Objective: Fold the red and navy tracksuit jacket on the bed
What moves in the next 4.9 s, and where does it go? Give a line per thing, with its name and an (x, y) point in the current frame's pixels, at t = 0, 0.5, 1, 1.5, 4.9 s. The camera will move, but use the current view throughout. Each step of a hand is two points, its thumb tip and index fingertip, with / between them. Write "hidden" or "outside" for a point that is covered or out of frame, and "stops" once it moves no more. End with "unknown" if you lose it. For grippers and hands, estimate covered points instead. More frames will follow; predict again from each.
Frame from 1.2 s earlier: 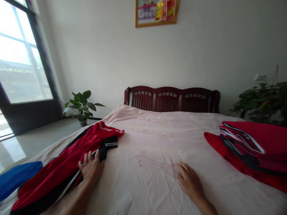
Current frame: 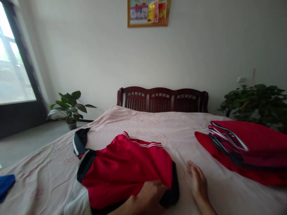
red and navy tracksuit jacket: (126, 173) (135, 176) (135, 175) (134, 175) (156, 152)
left hand: (164, 206)/(170, 190) (125, 168)/(126, 158) (104, 166)/(105, 157) (100, 163)/(103, 156) (119, 140)/(123, 142)
right hand: (193, 165)/(189, 161) (185, 165)/(181, 162) (184, 167)/(180, 163) (183, 167)/(179, 163) (175, 126)/(174, 122)

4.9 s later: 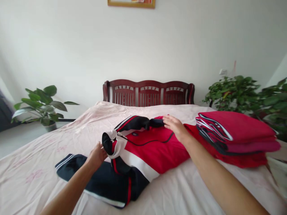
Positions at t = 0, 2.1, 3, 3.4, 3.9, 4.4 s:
red and navy tracksuit jacket: (143, 152) (146, 159) (145, 160) (150, 160) (148, 160) (145, 161)
left hand: (102, 142)/(109, 143) (91, 168)/(95, 172) (115, 136)/(113, 136) (132, 161)/(131, 163) (134, 158)/(137, 157) (119, 167)/(125, 165)
right hand: (164, 121)/(163, 117) (200, 178)/(187, 175) (180, 162)/(176, 154) (183, 148)/(176, 145) (135, 132)/(137, 127) (175, 145)/(171, 140)

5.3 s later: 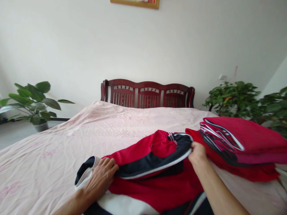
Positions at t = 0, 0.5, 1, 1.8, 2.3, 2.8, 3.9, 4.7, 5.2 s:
red and navy tracksuit jacket: (148, 173) (150, 173) (144, 168) (144, 169) (153, 172) (150, 176) (157, 190) (154, 188) (156, 179)
left hand: (112, 172)/(117, 173) (108, 162)/(111, 162) (103, 141)/(100, 144) (96, 148)/(91, 145) (85, 155)/(83, 149) (91, 184)/(99, 176) outside outside (123, 154)/(126, 152)
right hand: (191, 140)/(185, 136) (232, 167)/(235, 159) (160, 133)/(160, 128) (185, 152)/(190, 156) unknown

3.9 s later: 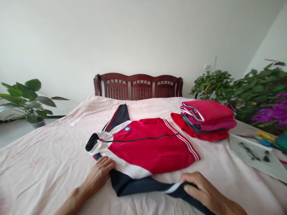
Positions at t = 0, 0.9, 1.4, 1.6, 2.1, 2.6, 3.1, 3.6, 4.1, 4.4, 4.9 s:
left hand: (109, 169)/(115, 170) (101, 172)/(106, 175) (120, 134)/(123, 133) (125, 126)/(126, 124) (126, 129)/(125, 125) (126, 129)/(124, 125) (127, 129)/(124, 125) (125, 127)/(124, 124) (114, 147)/(115, 138) (102, 152)/(102, 144) (95, 152)/(94, 149)
right hand: (182, 183)/(185, 192) (197, 170)/(192, 172) (173, 126)/(171, 128) (168, 120)/(169, 118) (164, 120)/(163, 118) (167, 117)/(168, 118) (155, 123)/(154, 119) (158, 132)/(159, 126) (177, 150)/(174, 142) (177, 149)/(174, 142) (177, 148)/(175, 141)

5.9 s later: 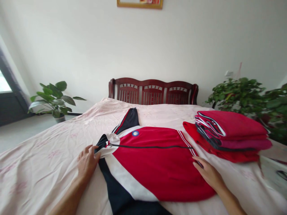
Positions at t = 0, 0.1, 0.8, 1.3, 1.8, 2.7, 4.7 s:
left hand: (99, 151)/(98, 147) (102, 153)/(105, 148) (113, 163)/(118, 154) (113, 161)/(116, 154) (112, 161)/(116, 154) (112, 160)/(117, 155) (113, 160)/(116, 158)
right hand: (194, 161)/(191, 157) (194, 161)/(191, 157) (195, 162)/(192, 158) (195, 162)/(192, 158) (195, 162)/(193, 158) (194, 161)/(191, 157) (203, 186)/(202, 170)

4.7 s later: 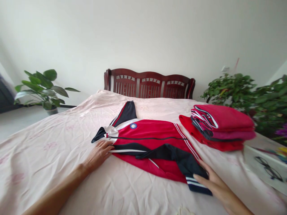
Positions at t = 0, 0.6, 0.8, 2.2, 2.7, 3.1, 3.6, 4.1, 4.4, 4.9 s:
red and navy tracksuit jacket: (148, 148) (148, 151) (149, 151) (145, 144) (145, 142) (144, 140) stops
left hand: (112, 151)/(115, 149) (97, 153)/(102, 152) (107, 159)/(120, 152) (110, 138)/(109, 137) (100, 148)/(98, 149) (98, 146)/(100, 146) (99, 149)/(101, 150) (99, 148)/(106, 144) (130, 150)/(132, 140) (101, 156)/(111, 151)
right hand: (195, 172)/(195, 158) (210, 202)/(194, 194) (206, 206)/(188, 194) (180, 140)/(179, 140) (167, 174)/(160, 165) (190, 132)/(183, 128) (192, 148)/(184, 143) (197, 143)/(190, 140) (173, 146)/(171, 138) (191, 156)/(181, 146)

